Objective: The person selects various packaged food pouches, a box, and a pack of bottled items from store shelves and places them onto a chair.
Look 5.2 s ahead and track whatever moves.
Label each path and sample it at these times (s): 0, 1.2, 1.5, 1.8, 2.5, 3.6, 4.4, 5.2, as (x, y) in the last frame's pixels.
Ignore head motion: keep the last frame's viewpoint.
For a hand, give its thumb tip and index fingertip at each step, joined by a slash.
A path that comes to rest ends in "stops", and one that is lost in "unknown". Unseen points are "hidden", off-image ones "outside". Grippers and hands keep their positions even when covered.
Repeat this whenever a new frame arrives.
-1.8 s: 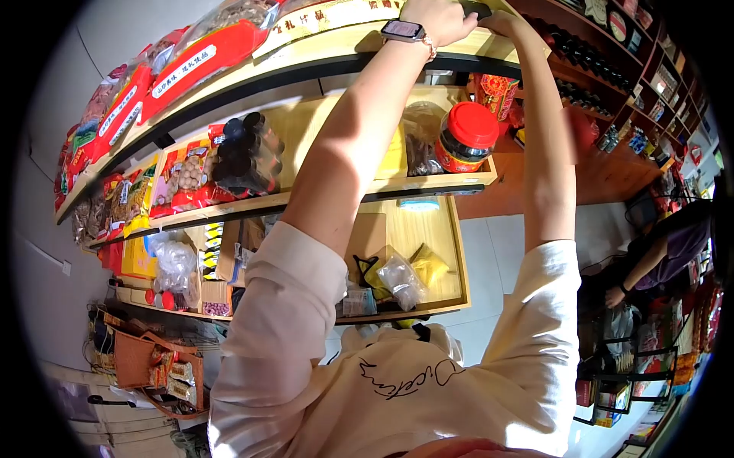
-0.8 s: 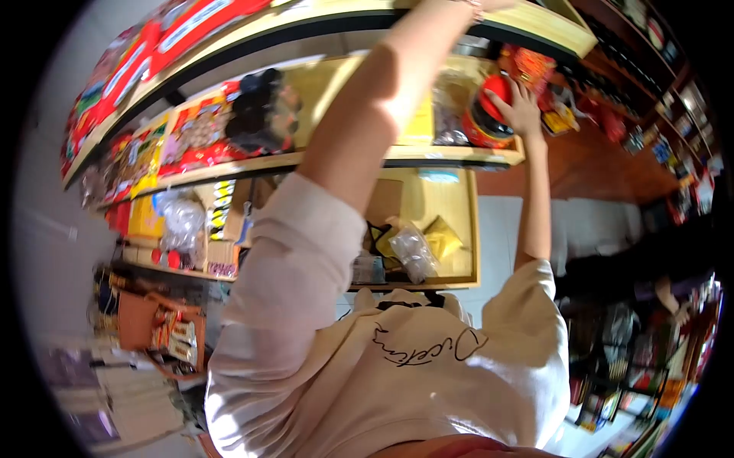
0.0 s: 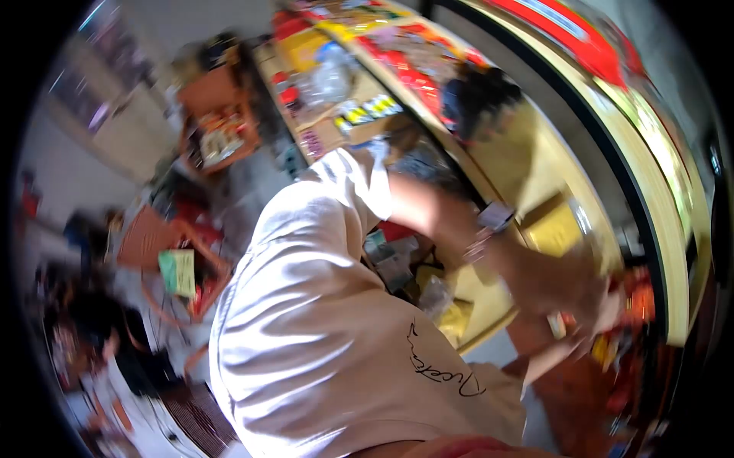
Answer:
shrink-wrapped pack of dark bottles: (478, 100) (470, 101) (472, 100) (471, 101) (482, 104) (510, 122) (510, 126) (504, 125)
left hand: (562, 351)/(572, 340) (428, 276)/(432, 284) (430, 279)/(436, 283) (438, 293)/(441, 298) (452, 233)/(455, 234) (502, 145)/(525, 123) (501, 151)/(523, 124) (488, 105)/(473, 83)
right hand: (610, 277)/(622, 286) (507, 83)/(508, 77) (508, 83)/(509, 78) (507, 81)/(509, 78) (512, 94)/(519, 82) (459, 145)/(474, 119) (460, 148)/(475, 123) (541, 121)/(554, 124)

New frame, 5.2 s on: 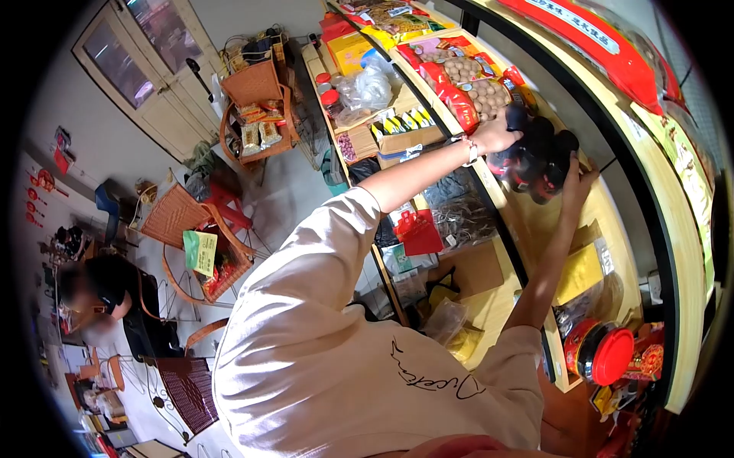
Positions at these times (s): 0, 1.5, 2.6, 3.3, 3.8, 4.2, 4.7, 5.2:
shrink-wrapped pack of dark bottles: (533, 155) (272, 390) (230, 398) (255, 389) stops
left hand: (519, 131)/(506, 106) (243, 399)/(245, 393) (223, 416)/(228, 416) (238, 397)/(241, 400) (235, 396)/(238, 400) (234, 399)/(239, 403) (224, 410)/(227, 410) outside
right hand: (573, 155)/(587, 159) (291, 355)/(286, 347) (222, 369)/(224, 369) (260, 374)/(263, 375) (256, 382)/(258, 384) (256, 380)/(261, 381) (226, 376)/(229, 375) outside/(232, 453)

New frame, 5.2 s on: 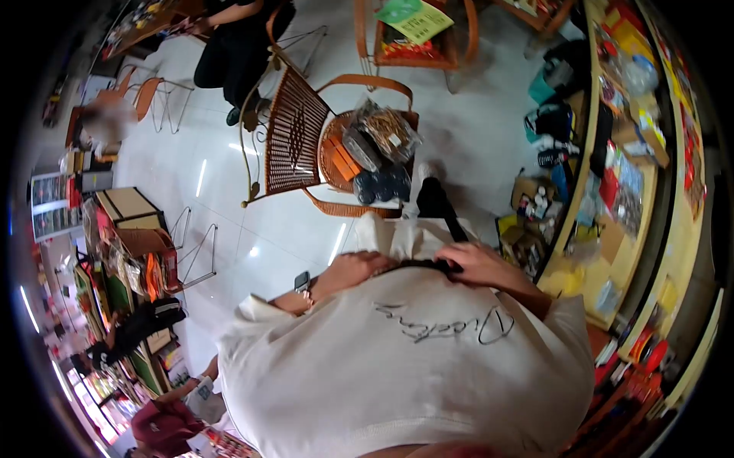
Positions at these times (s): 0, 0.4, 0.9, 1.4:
left hand: (383, 274)/(390, 262) (402, 257)/(398, 251) (460, 262)/(454, 248) (547, 260)/(557, 250)
right hand: (452, 274)/(441, 260) (435, 263)/(436, 256) (482, 273)/(486, 259) (574, 248)/(584, 225)

